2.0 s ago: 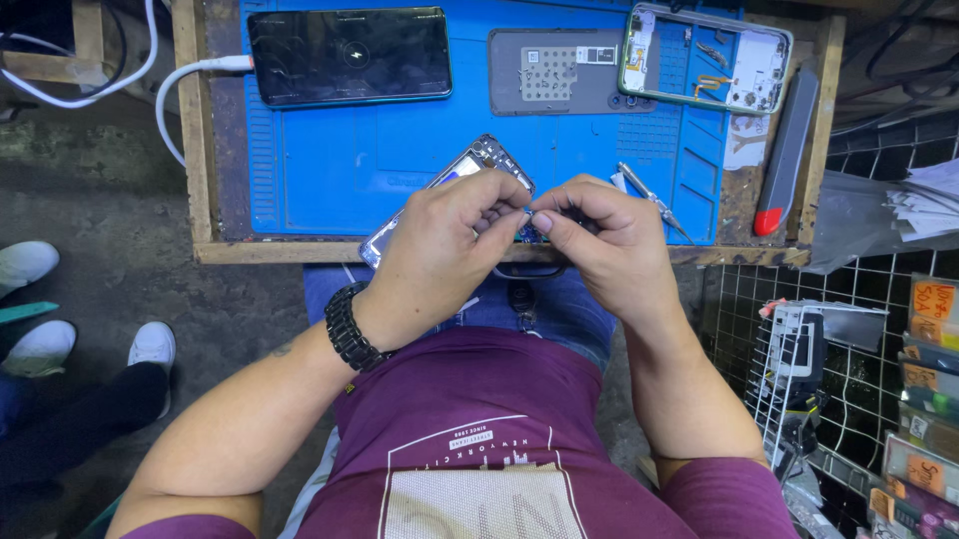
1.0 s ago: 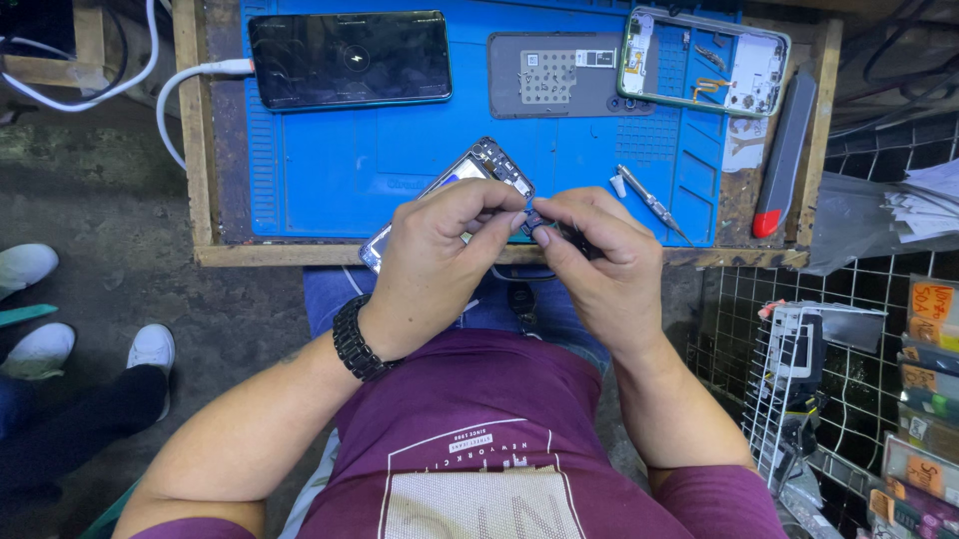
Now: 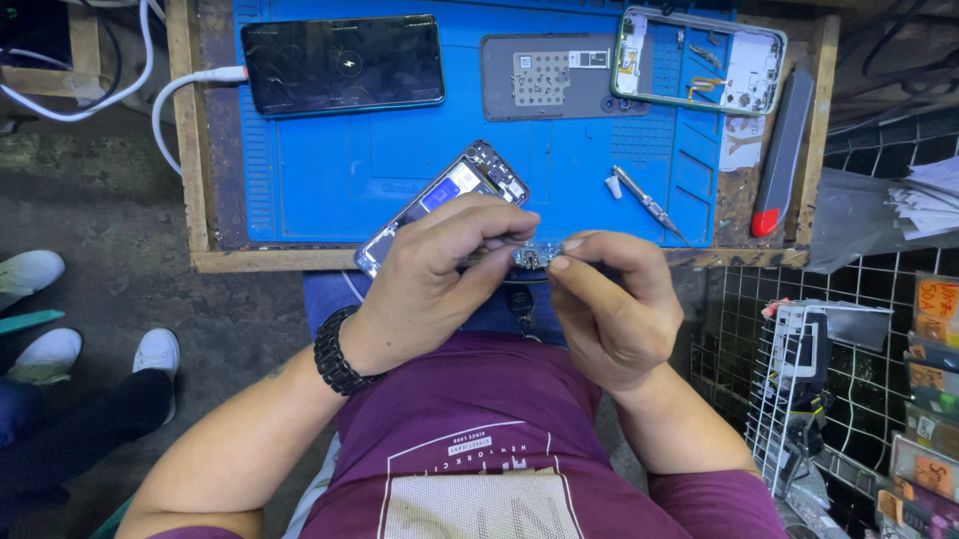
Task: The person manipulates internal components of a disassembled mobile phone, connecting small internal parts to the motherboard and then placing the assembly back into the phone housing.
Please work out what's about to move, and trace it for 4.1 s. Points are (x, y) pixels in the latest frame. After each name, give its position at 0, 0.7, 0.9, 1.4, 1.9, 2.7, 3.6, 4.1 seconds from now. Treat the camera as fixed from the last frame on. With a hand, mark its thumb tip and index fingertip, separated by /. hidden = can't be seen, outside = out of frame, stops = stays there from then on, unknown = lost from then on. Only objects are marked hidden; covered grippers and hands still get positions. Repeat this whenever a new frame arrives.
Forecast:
small blue circuit board: (533, 255) (541, 247) (528, 244) (529, 245) (530, 248) (517, 251) (503, 205) (504, 199)
green and white phone housing frame: (698, 61) (698, 61) (698, 61) (698, 61) (698, 61) (698, 61) (698, 65) (689, 106)
left hand: (510, 253)/(527, 222) (527, 235)/(526, 238) (505, 223)/(527, 225) (510, 245)/(530, 234) (513, 247)/(531, 236) (514, 260)/(521, 227) (492, 227)/(493, 185) (493, 219)/(496, 180)
right hand: (552, 269)/(559, 260) (543, 262)/(539, 254) (546, 258)/(545, 248) (537, 267)/(536, 260) (537, 269)/(538, 263) (537, 264)/(532, 253) (696, 119)/(700, 103) (692, 154)/(702, 137)

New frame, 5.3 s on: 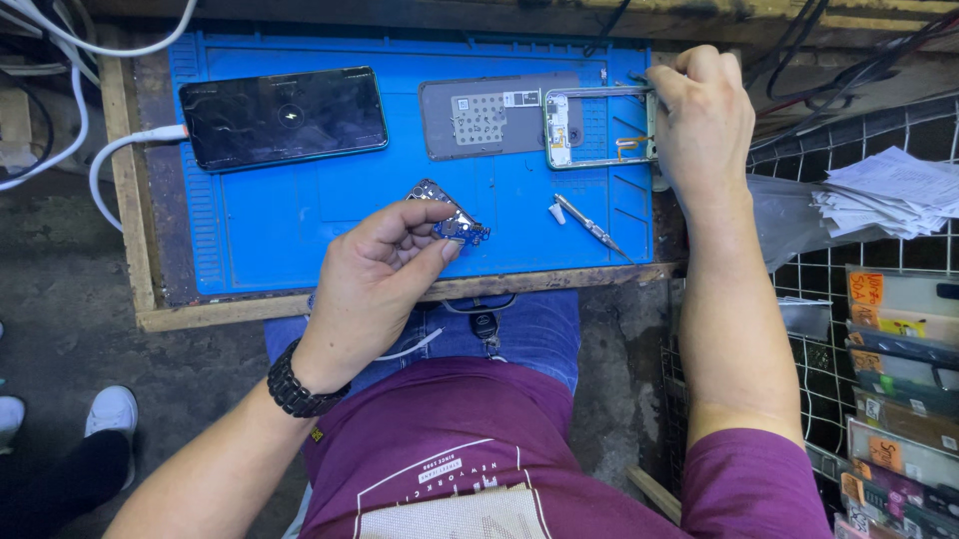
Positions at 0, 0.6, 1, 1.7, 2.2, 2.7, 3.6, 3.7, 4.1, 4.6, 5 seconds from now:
small blue circuit board: (460, 231) (482, 227) (476, 232) (473, 237) (473, 239) (470, 237) (464, 236) (469, 238) (469, 233) (465, 240) (460, 247)
small dark flex cable: (641, 79) (546, 172) (492, 214) (488, 229) (489, 230) (488, 231) (483, 233) (487, 235) (492, 242) stops
left hand: (451, 248)/(455, 213) (474, 243)/(477, 207) (470, 244)/(474, 216) (459, 244)/(464, 217) (462, 247)/(465, 222) (459, 246)/(462, 217) (462, 247)/(470, 218) (460, 250)/(480, 221) (460, 242)/(469, 222) (467, 249)/(465, 227) (472, 259)/(466, 233)
right hand: (667, 96)/(652, 81) (565, 189)/(555, 170) (518, 230)/(508, 208) (514, 245)/(503, 224) (514, 248)/(503, 225) (517, 252)/(502, 229) (517, 252)/(496, 228) (516, 253)/(495, 229) (511, 259)/(506, 229) (488, 251)/(481, 230) (496, 248)/(490, 234)

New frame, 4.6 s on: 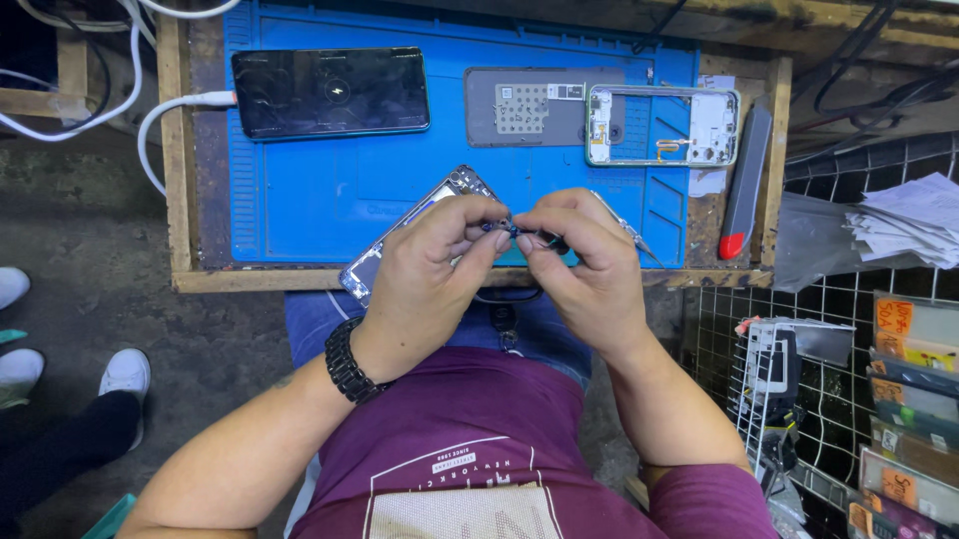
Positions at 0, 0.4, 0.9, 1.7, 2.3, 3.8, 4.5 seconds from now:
small blue circuit board: (502, 228) (497, 234) (515, 236) (520, 244) (510, 241) (512, 225) (512, 226)
small dark flex cable: (526, 232) (532, 237) (540, 245) (562, 251) (547, 267) (552, 232) (548, 230)
left hand: (504, 237)/(505, 215) (510, 248)/(507, 220) (505, 259)/(513, 239) (507, 268)/(511, 232) (506, 265)/(502, 225) (499, 274)/(507, 235) (507, 259)/(501, 235)
right hand: (524, 241)/(519, 219) (532, 239)/(528, 224) (537, 259)/(535, 235) (534, 256)/(546, 237) (525, 255)/(524, 241) (548, 240)/(534, 240) (541, 232)/(524, 223)

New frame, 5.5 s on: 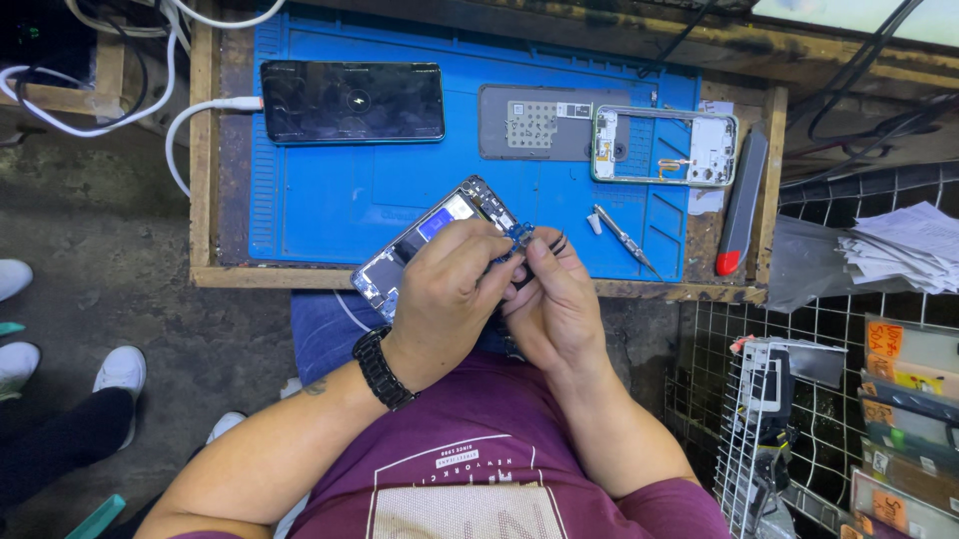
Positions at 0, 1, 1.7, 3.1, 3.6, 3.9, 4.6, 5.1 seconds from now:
small blue circuit board: (518, 238) (528, 240) (522, 249) (524, 260) (530, 256) (527, 263) (520, 257) (516, 248)
left hand: (518, 259)/(507, 245) (522, 261)/(516, 248) (523, 264)/(517, 249) (515, 270)/(519, 252) (510, 280)/(524, 254) (513, 271)/(520, 248) (508, 251)/(515, 230) (491, 245)/(508, 226)
right hand: (540, 242)/(533, 239) (542, 244)/(535, 240) (541, 247)/(544, 236) (546, 261)/(544, 251) (538, 268)/(547, 257) (541, 266)/(550, 255) (526, 262)/(526, 257) (522, 269)/(528, 238)

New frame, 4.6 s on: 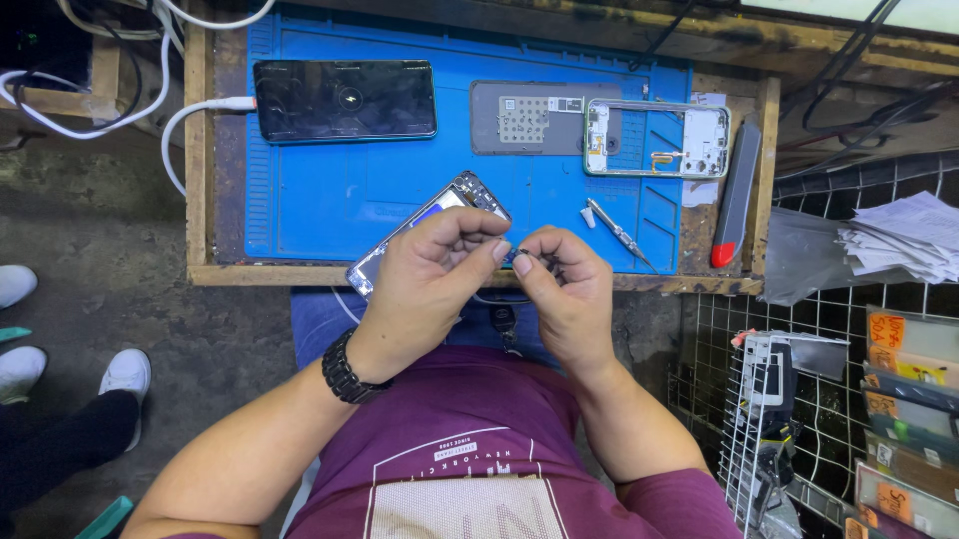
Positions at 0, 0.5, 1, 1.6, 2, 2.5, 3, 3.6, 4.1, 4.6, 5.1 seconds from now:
small blue circuit board: (512, 255) (508, 245) (504, 247) (510, 247) (511, 266) (515, 272) (510, 273) (510, 286) (519, 275) (539, 230) (539, 230)
left hand: (500, 249)/(507, 228) (483, 243)/(500, 224) (484, 244)/(495, 228) (487, 244)/(497, 222) (499, 269)/(503, 253) (500, 281)/(505, 266) (492, 281)/(493, 271) (497, 294)/(488, 289) (505, 288)/(510, 255) outside outside
right hand: (519, 259)/(519, 254) (515, 266)/(520, 235) (512, 268)/(508, 235) (517, 268)/(524, 243) (527, 270)/(532, 257) (521, 283)/(529, 266) (520, 290)/(510, 280) (518, 299)/(509, 296) (535, 281)/(541, 265) (553, 245)/(555, 228) (552, 245)/(555, 229)

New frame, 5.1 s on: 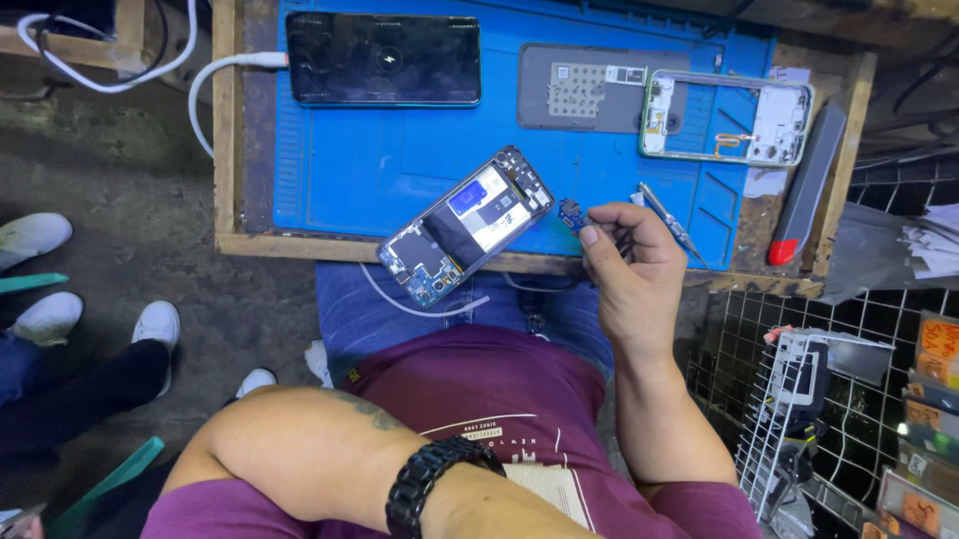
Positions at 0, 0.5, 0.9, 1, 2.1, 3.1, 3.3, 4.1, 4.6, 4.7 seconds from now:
small blue circuit board: (574, 217) (572, 237) (563, 259) (560, 264) (557, 255) (577, 205) (563, 198) (563, 214) (553, 255) (553, 266)
opened phone body with exposed battery: (466, 226) (466, 226) (466, 226) (466, 226) (466, 226) (503, 230) (503, 231) (542, 297) (537, 331) (535, 341)
left hand: outside (618, 387)/(621, 359) (554, 269)/(561, 247) (553, 275)/(561, 259) (534, 255)/(544, 222) (504, 269)/(484, 174) (501, 267)/(487, 173) (544, 302)/(501, 208) (516, 307)/(516, 247) (519, 308)/(517, 244)
right hand: (587, 234)/(592, 217) (584, 250)/(596, 232) (576, 270)/(588, 256) (576, 273)/(590, 255) (573, 280)/(586, 253) (593, 222)/(598, 202) (577, 216)/(580, 198) (584, 226)/(587, 210) (580, 269)/(581, 252) (579, 276)/(579, 258)

